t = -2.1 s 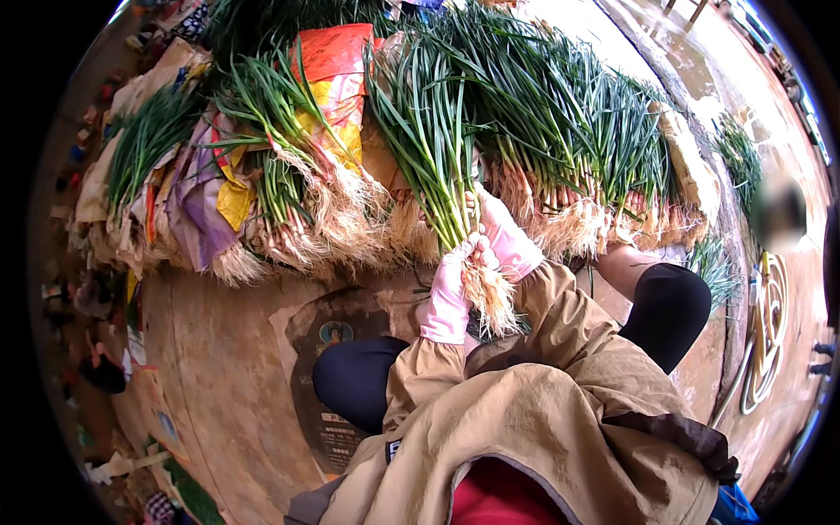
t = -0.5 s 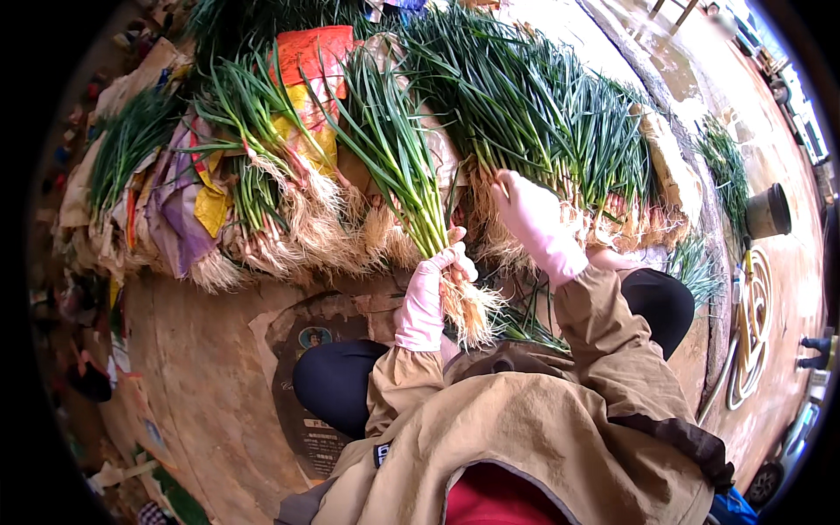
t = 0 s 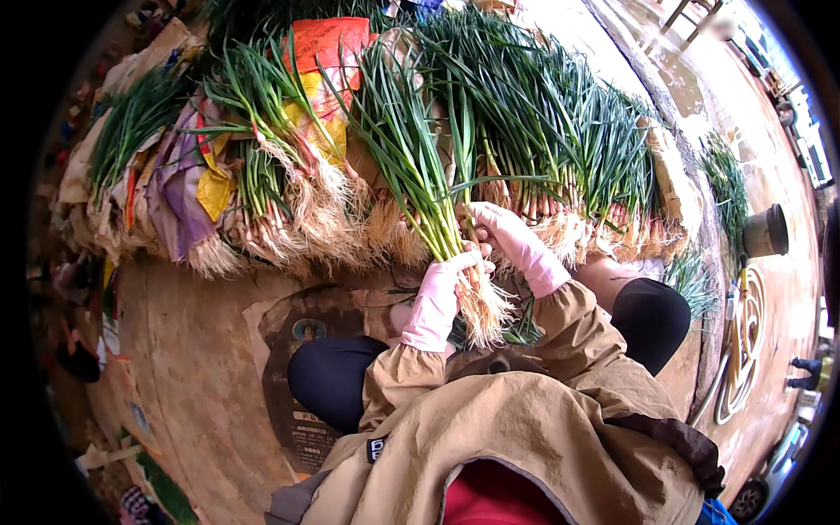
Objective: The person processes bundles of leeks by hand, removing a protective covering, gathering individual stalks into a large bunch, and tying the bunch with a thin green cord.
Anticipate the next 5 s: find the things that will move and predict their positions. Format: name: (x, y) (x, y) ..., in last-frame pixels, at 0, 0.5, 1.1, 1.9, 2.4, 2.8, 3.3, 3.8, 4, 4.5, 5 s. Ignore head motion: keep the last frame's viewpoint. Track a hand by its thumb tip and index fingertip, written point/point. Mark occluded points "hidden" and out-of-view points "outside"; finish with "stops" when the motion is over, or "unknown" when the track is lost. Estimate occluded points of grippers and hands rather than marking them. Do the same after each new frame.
large bunch of leeks: (428, 203) (438, 203) (410, 200) (414, 215) (417, 215) (426, 216) (421, 219) (443, 216) (432, 219) (408, 204) (419, 206)
single leek stalk: hidden hidden (527, 169) (507, 202) (479, 190) (479, 197) (454, 200) hidden hidden hidden hidden
left hand: (471, 254)/(474, 249) (471, 254)/(479, 248) (450, 246)/(455, 236) (445, 256)/(448, 249) (457, 258)/(465, 252) (467, 265)/(469, 260) (468, 258)/(475, 254) (478, 276)/(478, 272) (470, 277)/(474, 273) (447, 258)/(455, 241) (460, 255)/(469, 249)
right hand: (470, 208)/(461, 217) (476, 193)/(466, 196) (489, 294)/(497, 292) (485, 266)/(474, 279) (462, 234)/(445, 243) (486, 258)/(486, 263) (493, 255)/(491, 254) (471, 231)/(470, 236) (464, 242)/(470, 247) (486, 245)/(496, 244) (476, 227)/(483, 232)

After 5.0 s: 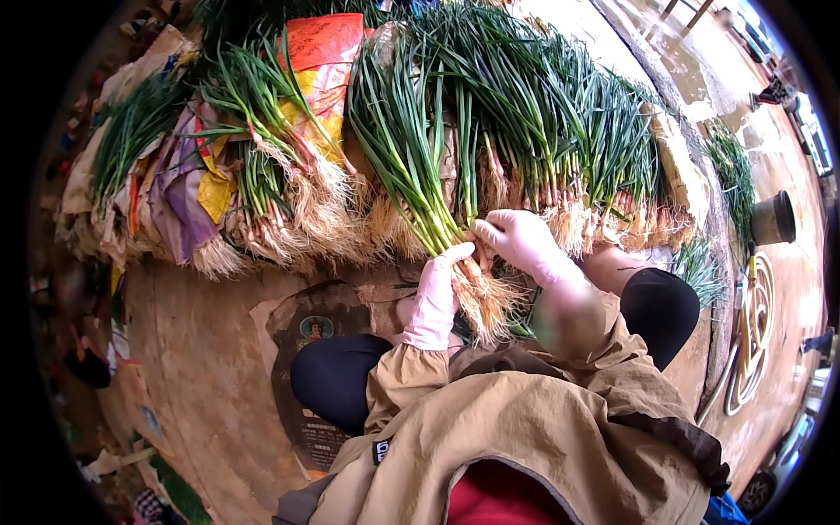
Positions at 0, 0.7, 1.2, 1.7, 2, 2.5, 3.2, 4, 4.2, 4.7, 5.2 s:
large bunch of leeks: (423, 197) (442, 197) (435, 197) (458, 200) (454, 202) (464, 206) (458, 207) (457, 195) (461, 200) (459, 204) (451, 204)
single leek stalk: hidden hidden (544, 152) (517, 174) (507, 173) (511, 173) hidden hidden hidden hidden hidden
single leek stalk: hidden hidden hidden hidden hidden hidden hidden (544, 144) (505, 184) (491, 186) (489, 184)
left hand: (466, 246)/(475, 240) (476, 255)/(488, 257) (476, 253)/(483, 237) (508, 247)/(513, 243) (497, 260)/(498, 249) (495, 263)/(510, 261) (495, 263)/(501, 255) (494, 247)/(506, 235) (500, 256)/(507, 253) (497, 262)/(503, 262) (482, 262)/(487, 253)
right hand: (482, 217)/(489, 222) (469, 198)/(467, 208) (539, 204)/(546, 207) (511, 223)/(499, 219) (505, 210)/(496, 211) (514, 193)/(488, 190) (500, 238)/(504, 248) (546, 182)/(546, 190) (508, 236)/(501, 239) (497, 222)/(499, 226) (531, 206)/(525, 213)

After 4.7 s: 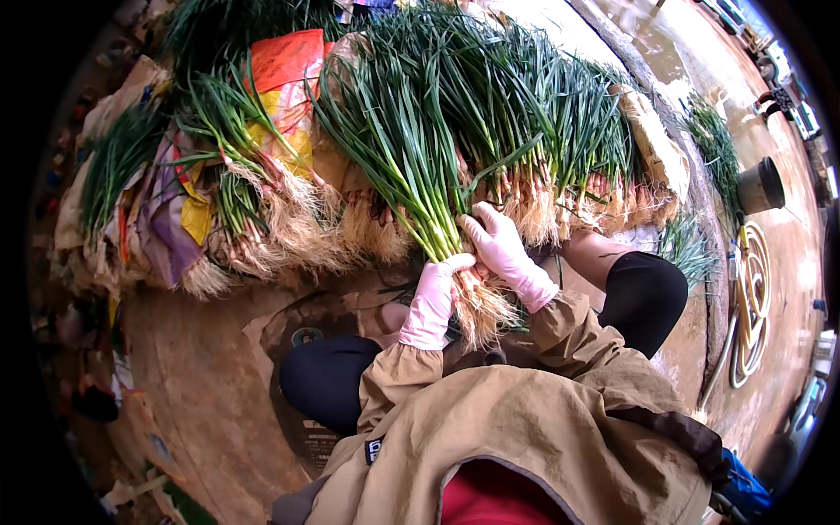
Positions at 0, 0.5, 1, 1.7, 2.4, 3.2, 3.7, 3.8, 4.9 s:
single leek stalk: hidden hidden (493, 155) (465, 163) (451, 171) hidden hidden hidden hidden
left hand: (468, 257)/(475, 257) (450, 259)/(455, 250) (448, 248)/(465, 225) (455, 248)/(466, 234) (451, 258)/(469, 244) (435, 259)/(455, 241) (449, 254)/(459, 247) (455, 253)/(462, 243) (450, 261)/(458, 249)
right hand: (463, 218)/(467, 222) (499, 199)/(493, 207) (492, 190)/(503, 192) (479, 202)/(465, 205) (453, 188)/(441, 200) (501, 259)/(509, 248) (460, 214)/(475, 215) (465, 211)/(467, 221) (476, 190)/(469, 205)

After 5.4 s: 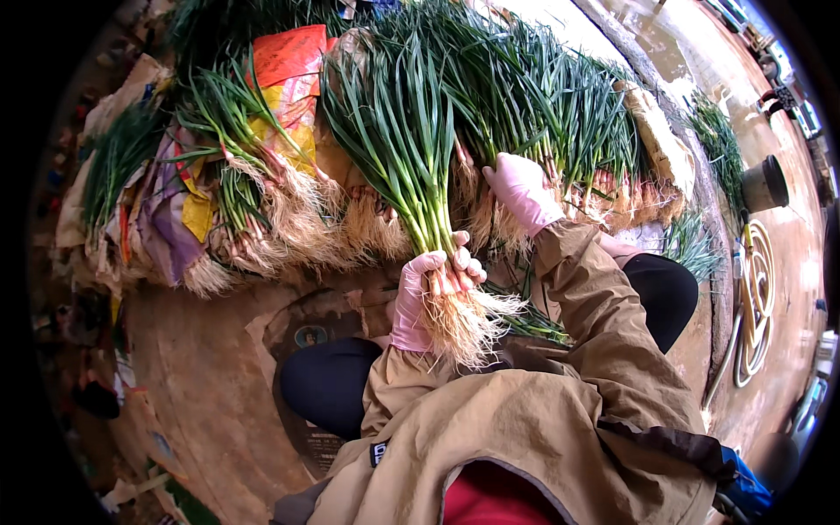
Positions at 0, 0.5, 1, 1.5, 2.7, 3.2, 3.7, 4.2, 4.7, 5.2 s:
large bunch of leeks: (423, 201) (398, 211) (405, 208) (418, 210) (417, 209) (422, 204) (401, 205) (418, 209) (409, 212) (419, 211)
single leek stalk: hidden (484, 184) (471, 189) (452, 188) hidden hidden hidden hidden hidden hidden
single leek stalk: hidden hidden hidden hidden hidden hidden (489, 156) (470, 179) (454, 175) hidden
left hand: (435, 259)/(460, 240) (425, 256)/(434, 244) (441, 254)/(452, 243) (452, 257)/(461, 249) (460, 266)/(472, 261) (458, 258)/(465, 246) (440, 249)/(449, 237) (458, 252)/(467, 243) (446, 261)/(457, 248) (456, 262)/(466, 254)
right hand: (482, 169)/(499, 177) (506, 292)/(511, 286) (462, 228)/(472, 229) (456, 217)/(463, 223) (444, 200)/(458, 206) (460, 169)/(455, 174) (496, 202)/(511, 204) (461, 216)/(468, 217) (475, 191)/(454, 204) (454, 194)/(448, 212)

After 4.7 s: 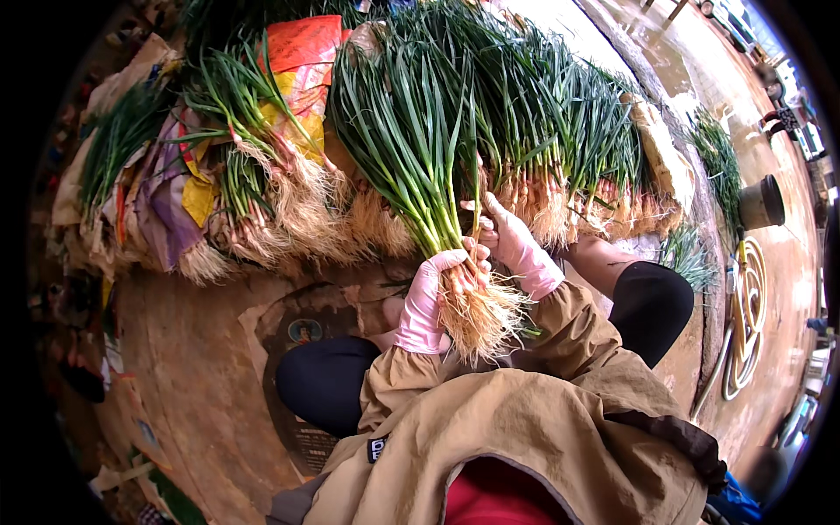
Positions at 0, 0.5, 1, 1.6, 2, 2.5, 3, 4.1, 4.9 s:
large bunch of leeks: (428, 203) (438, 203) (430, 190) (439, 202) (433, 204) (432, 199) (410, 200) (426, 202) (430, 196)
single leek stalk: hidden hidden hidden (485, 164) (482, 170) (465, 175) hidden hidden hidden
left hand: (462, 255)/(473, 244) (472, 257)/(480, 251) (458, 243)/(472, 229) (473, 252)/(483, 244) (474, 256)/(480, 252) (455, 252)/(467, 237) (437, 253)/(451, 238) (455, 255)/(474, 245) (462, 247)/(478, 227)
right hand: (492, 190)/(470, 200) (470, 190)/(464, 208) (514, 196)/(526, 203) (478, 196)/(470, 196) (480, 206)/(488, 208) (502, 276)/(504, 278) (512, 138)/(508, 147) (454, 203)/(455, 216) (521, 162)/(520, 168)

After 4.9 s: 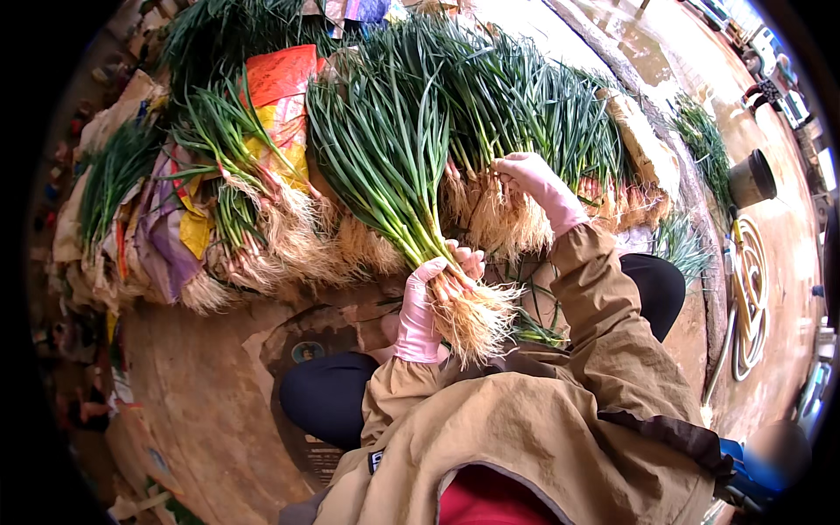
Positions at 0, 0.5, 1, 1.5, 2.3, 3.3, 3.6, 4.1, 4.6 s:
large bunch of leeks: (408, 214) (421, 212) (415, 220) (413, 221) (408, 207) (416, 210) (420, 209) (427, 196) (407, 200)
single leek stalk: hidden (482, 144) (464, 192) hidden hidden hidden hidden hidden hidden
single leek stalk: hidden hidden hidden hidden (526, 132) (476, 181) (483, 191) hidden hidden
left hand: (443, 261)/(459, 239) (455, 259)/(466, 242) (451, 263)/(462, 251) (458, 267)/(469, 263) (445, 260)/(460, 242) (453, 259)/(467, 250) (444, 260)/(457, 249) (464, 250)/(473, 241) (445, 245)/(455, 230)
right hand: (497, 171)/(497, 176) (478, 168)/(491, 173) (480, 249)/(486, 248) (448, 207)/(446, 213) (523, 159)/(527, 162) (475, 207)/(472, 215) (483, 226)/(483, 252) (676, 208)/(666, 202) (656, 207)/(654, 212)

